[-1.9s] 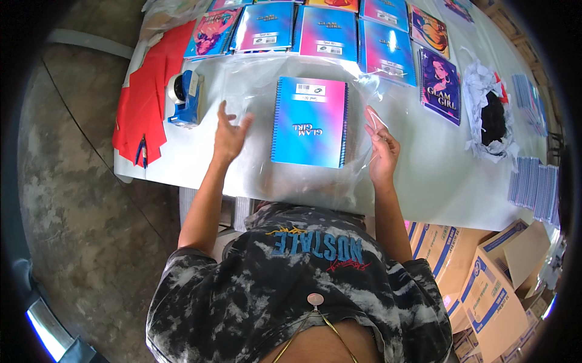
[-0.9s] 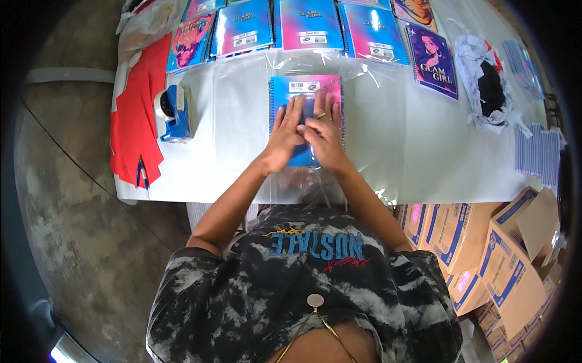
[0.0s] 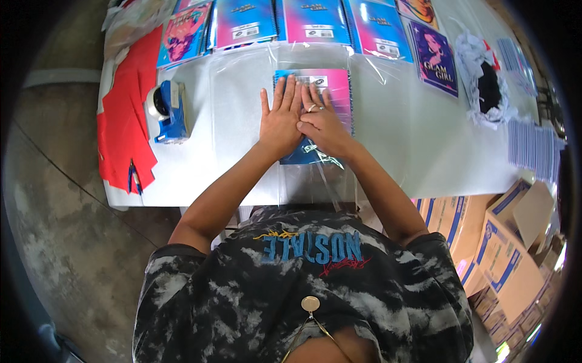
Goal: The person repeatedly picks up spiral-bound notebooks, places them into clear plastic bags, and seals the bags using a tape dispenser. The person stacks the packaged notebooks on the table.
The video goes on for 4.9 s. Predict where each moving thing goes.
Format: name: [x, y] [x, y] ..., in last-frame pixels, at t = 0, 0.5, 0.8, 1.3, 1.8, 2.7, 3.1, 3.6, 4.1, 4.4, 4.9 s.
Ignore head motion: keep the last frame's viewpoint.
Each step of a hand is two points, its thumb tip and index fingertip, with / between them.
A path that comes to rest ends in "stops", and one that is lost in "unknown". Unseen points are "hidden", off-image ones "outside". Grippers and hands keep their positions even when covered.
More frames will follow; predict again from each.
stack of spiral notebooks: [314, 116] [314, 116] [314, 116] [314, 116] [314, 116] [314, 116] [314, 116] [298, 115] [307, 105] [312, 100] [317, 104]
clear plastic wrapping sheet: [314, 177] [320, 176] [323, 172] [318, 175] [317, 170] [319, 176] [317, 173] [309, 169] [312, 133] [316, 132] [304, 131]
left hand: [303, 114]/[298, 83] [170, 130]/[166, 129] [153, 139]/[162, 137] [299, 104]/[282, 106] [300, 105]/[301, 91] [296, 96]/[301, 103] [298, 110]/[273, 111] [273, 81]/[252, 81] [260, 103]/[244, 76] [300, 109]/[290, 87] [306, 44]/[269, 11]
right hand: [298, 124]/[301, 124] [308, 134]/[312, 135] [316, 129]/[298, 99] [311, 132]/[301, 68] [310, 132]/[297, 63] [309, 133]/[305, 60] [308, 134]/[299, 63] [311, 108]/[337, 55] [328, 96]/[348, 63] [343, 75]/[357, 56] [313, 107]/[305, 85]

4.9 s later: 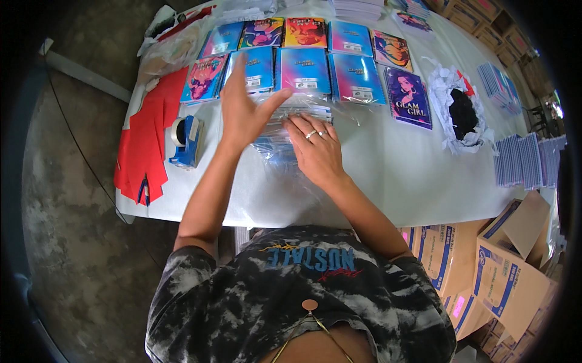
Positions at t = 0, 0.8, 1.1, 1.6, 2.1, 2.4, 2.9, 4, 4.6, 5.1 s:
stack of spiral notebooks: [293, 132] [287, 137] [283, 137] [289, 137] [283, 137] [264, 135] [278, 140] [284, 135] [289, 134] [279, 136]
clear plastic wrapping sheet: [286, 156] [289, 160] [287, 161] [290, 163] [286, 154] [268, 155] [275, 117] [282, 136] [287, 135] [279, 149]
left hand: [285, 89]/[265, 66] [169, 147]/[176, 155] [180, 151]/[190, 156] [234, 127]/[252, 143] [280, 160]/[276, 176] [302, 170]/[314, 169] [261, 118]/[247, 113] [267, 129]/[254, 102] [281, 139]/[289, 125] [184, 155]/[186, 157]
right hand: [295, 139]/[288, 121] [301, 139]/[298, 142] [302, 138]/[302, 144] [301, 140]/[298, 144] [293, 146]/[278, 122] [274, 137]/[283, 93] [299, 102]/[302, 105] [289, 147]/[284, 130] [297, 138]/[297, 125] [295, 144]/[297, 147]

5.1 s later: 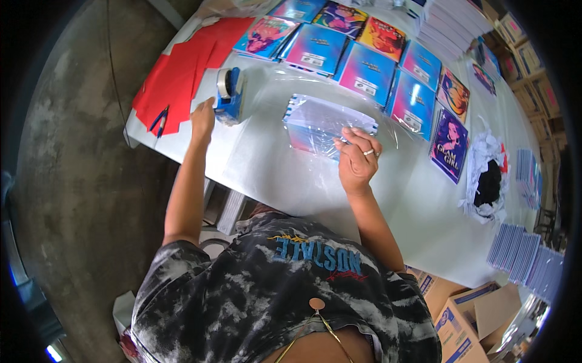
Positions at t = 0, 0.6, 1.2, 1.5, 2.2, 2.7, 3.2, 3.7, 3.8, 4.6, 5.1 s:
stack of spiral notebooks: [327, 127] [330, 128] [319, 137] [361, 166] [543, 265] [538, 257] hidden hidden hidden hidden hidden
clear plastic wrapping sheet: [320, 138] [323, 140] [315, 135] [361, 166] [543, 265] [538, 257] hidden hidden hidden hidden hidden
clear plastic wrapping sheet: hidden hidden hidden hidden [339, 167] [339, 167] [339, 167] [339, 167] [339, 167] [318, 155] [308, 156]
purple Glam Girl notebook with blue-pink back: [449, 145] [449, 145] [449, 145] [449, 145] [449, 145] [446, 141] [471, 192] [440, 175] [422, 174] [419, 181] [386, 189]
left hand: [218, 102]/[218, 104] [242, 107]/[256, 118] [279, 135]/[293, 154] [336, 146]/[342, 148] [435, 149]/[431, 140] [435, 167]/[446, 153] [429, 122]/[431, 108] [419, 109]/[421, 96] [413, 118]/[417, 96] [295, 141]/[282, 119] [267, 129]/[258, 118]
right hand: [337, 140]/[339, 145] [339, 140]/[341, 146] [332, 153]/[330, 125] [378, 227]/[397, 205] [536, 288]/[534, 284] [534, 262]/[538, 272] [471, 213]/[471, 207] [447, 196]/[445, 188] [434, 188]/[431, 180] [420, 203]/[418, 194] [398, 195]/[396, 193]

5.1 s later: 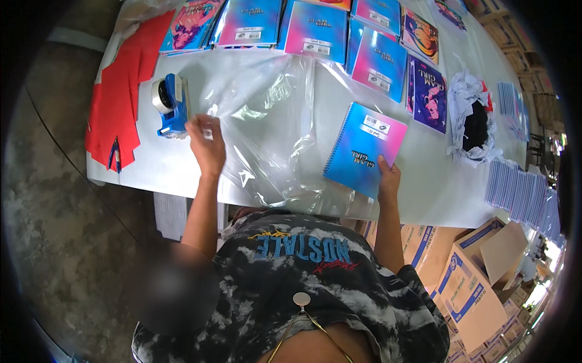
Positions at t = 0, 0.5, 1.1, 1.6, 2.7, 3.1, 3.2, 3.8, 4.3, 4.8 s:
clear plastic wrapping sheet: [273, 136] [285, 139] [323, 112] stops
purple Glam Girl notebook with blue-pink back: [366, 150] [364, 138] [280, 141] hidden hidden hidden hidden hidden hidden hidden
orange illustrated notebook with blue-pink back: [379, 64] [379, 64] [378, 62] [300, 127] [312, 152] [312, 152] [312, 152] hidden hidden hidden
yellow-green illustrated notebook with blue-pink back: [316, 32] [316, 32] [317, 32] [306, 11] [279, 143] [279, 143] [279, 143] [279, 143] hidden hidden
dark blue illustrated notebook with blue-pink back: [250, 22] [250, 22] [250, 22] [250, 22] [250, 22] [250, 23] [246, 26] [300, 97] [319, 122] [319, 122]
pink and blue illustrated notebook: [192, 25] [192, 25] [192, 25] [192, 25] [192, 25] [194, 28] [192, 30] [167, 138] [272, 141] [272, 141]
left hand: [218, 127]/[205, 119] [271, 157]/[250, 126] [336, 43]/[315, 25] outside [243, 133]/[227, 120] [215, 31]/[197, 24] [212, 26]/[198, 24] [146, 106]/[131, 84] [245, 63]/[255, 48] outside
right hand: [380, 156]/[377, 152] [374, 158]/[370, 153] [395, 70]/[405, 72] [337, 130]/[334, 124] [326, 69]/[329, 53] [255, 25]/[289, 2] [253, 25]/[284, 7] [325, 129]/[311, 130] [365, 50]/[362, 45] [317, 2]/outside

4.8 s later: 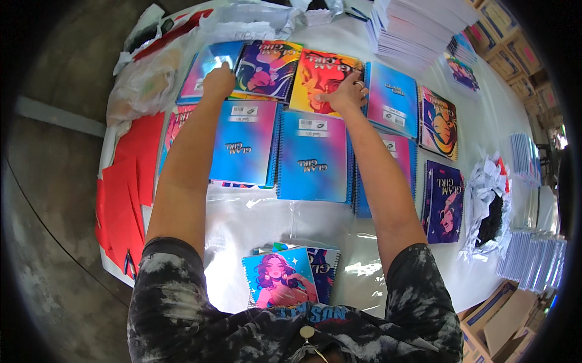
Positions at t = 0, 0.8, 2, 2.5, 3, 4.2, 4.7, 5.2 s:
teal-purple illustrated notebook with blue-pink back: [209, 71] [248, 64] [289, 330] [289, 330] [289, 330] [277, 287] [280, 254] [280, 254]
purple-lime illustrated notebook: [268, 69] [277, 57] [261, 251] [258, 331] [290, 310] hidden [272, 323] [279, 331]
red and yellow Glam Girl notebook: [326, 83] [365, 97] [408, 301] [480, 311] [467, 278] [358, 255] hidden hidden
blue-pink spiral notebook: [393, 98] [402, 89] [478, 346] [530, 302] [526, 258] [375, 231] [316, 312] outside
left hand: [235, 76]/[223, 67] [294, 87]/[272, 74] [223, 274]/[217, 272] [258, 332]/[246, 317] [307, 286]/[320, 282] [238, 259]/[228, 256] [238, 288]/[233, 267] [272, 330]/[254, 282]
right hand: [320, 96]/[361, 75] [381, 98]/[402, 100] [428, 344]/[469, 334] [474, 358]/[509, 340] [469, 330]/[499, 308] [382, 284]/[372, 263] [333, 308]/[327, 316] outside

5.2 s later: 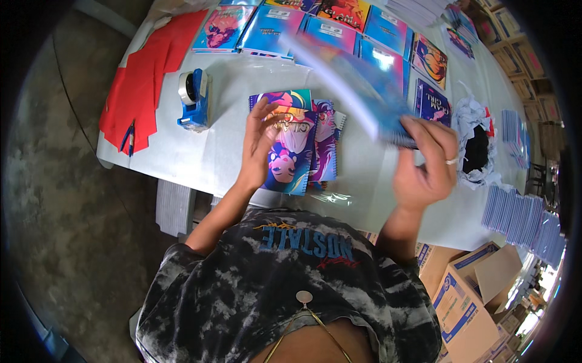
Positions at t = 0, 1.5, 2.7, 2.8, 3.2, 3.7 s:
teal-purple illustrated notebook with blue-pink back: [284, 100] [284, 100] [284, 100] [284, 100] [297, 99] [316, 98]
red and yellow Glam Girl notebook: hidden [280, 149] [300, 156] [300, 156] [268, 120] [258, 125]
blue-pink spiral notebook: [355, 91] [318, 165] hidden hidden hidden hidden
blue-pink spiral notebook: [384, 65] [384, 65] [266, 138] [277, 163] [298, 138] [301, 147]
left hand: [285, 141]/[274, 102] [263, 167]/[262, 131] [244, 127]/[245, 114] [264, 135]/[274, 133] [277, 134]/[257, 119] [273, 151]/[269, 132]
right hand: [395, 134]/[396, 120] [374, 95]/[387, 89] [317, 146]/[339, 136] [320, 144]/[338, 134] [331, 131]/[326, 136] [313, 161]/[323, 139]

